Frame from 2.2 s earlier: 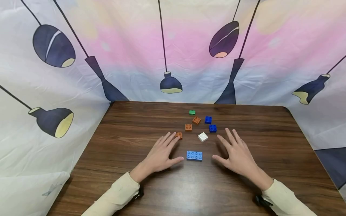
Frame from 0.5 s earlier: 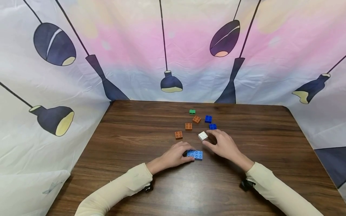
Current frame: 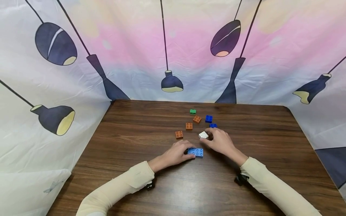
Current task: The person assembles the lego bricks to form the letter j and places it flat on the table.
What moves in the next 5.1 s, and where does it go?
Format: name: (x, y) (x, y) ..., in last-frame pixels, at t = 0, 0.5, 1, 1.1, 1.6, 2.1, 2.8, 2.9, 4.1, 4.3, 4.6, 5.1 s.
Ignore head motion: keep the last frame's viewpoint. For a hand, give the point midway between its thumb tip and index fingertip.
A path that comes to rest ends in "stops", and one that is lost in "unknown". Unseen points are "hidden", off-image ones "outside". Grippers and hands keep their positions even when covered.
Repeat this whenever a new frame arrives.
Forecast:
light blue long lego brick: (196, 152) (196, 150) (195, 146) stops
white square lego brick: (203, 136) (204, 135) (204, 135) (204, 135) (204, 135) (204, 135) (205, 137) (205, 138) (203, 143) stops
left hand: (192, 153) (192, 150) (192, 146) stops
right hand: (199, 135) (198, 136) (199, 136) (199, 136) (199, 136) (200, 135) (201, 137) (200, 139) (198, 145) stops

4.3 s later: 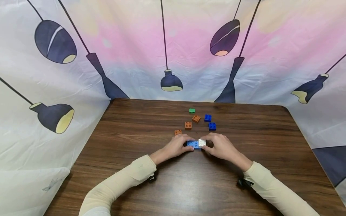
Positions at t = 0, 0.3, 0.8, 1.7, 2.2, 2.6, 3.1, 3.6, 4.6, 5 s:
left hand: (191, 145) (191, 145) (191, 145) (191, 145) (191, 145) (191, 145) (185, 136) (179, 132) stops

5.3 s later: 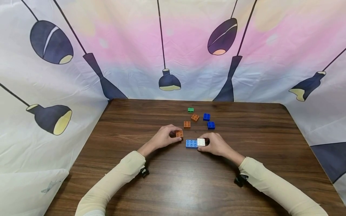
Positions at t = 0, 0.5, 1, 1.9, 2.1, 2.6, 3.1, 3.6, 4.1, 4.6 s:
orange square lego brick: (179, 134) (182, 137) (185, 140) (186, 141) (186, 141) (186, 142) (186, 141) (186, 142) stops
left hand: (177, 135) (180, 138) (183, 140) (184, 142) (184, 142) (184, 143) (185, 143) (190, 143) (195, 144) (195, 145)
right hand: (194, 146) (194, 146) (194, 146) (194, 145) (194, 145) (194, 145) (194, 145) (195, 143) (205, 131) (208, 124)

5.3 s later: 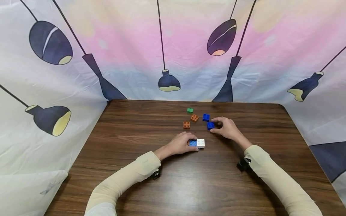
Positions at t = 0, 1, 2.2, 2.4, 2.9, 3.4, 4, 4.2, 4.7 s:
dark blue square lego brick: (211, 125) (211, 126) (208, 130) (207, 133) (203, 137) (202, 140) stops
right hand: (207, 126) (207, 126) (203, 132) (202, 133) (198, 138) (197, 140) stops

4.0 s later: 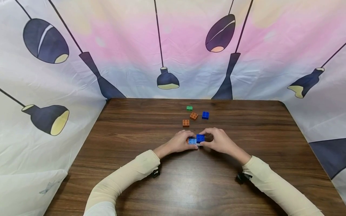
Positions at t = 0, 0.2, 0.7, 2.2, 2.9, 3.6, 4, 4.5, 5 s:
right hand: (196, 140) (196, 140) (195, 140) (197, 134) (200, 117) stops

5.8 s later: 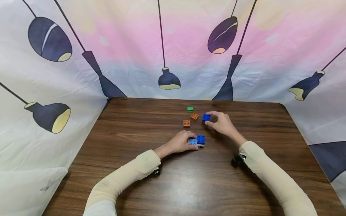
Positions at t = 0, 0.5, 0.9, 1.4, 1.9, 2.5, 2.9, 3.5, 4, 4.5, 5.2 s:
dark blue square lego brick: (207, 118) (204, 123) (202, 127) (201, 132) (201, 135) stops
right hand: (201, 118) (199, 124) (197, 128) (196, 133) (196, 136) (196, 137) (196, 138) (196, 138) (196, 138) (196, 139) (197, 124)

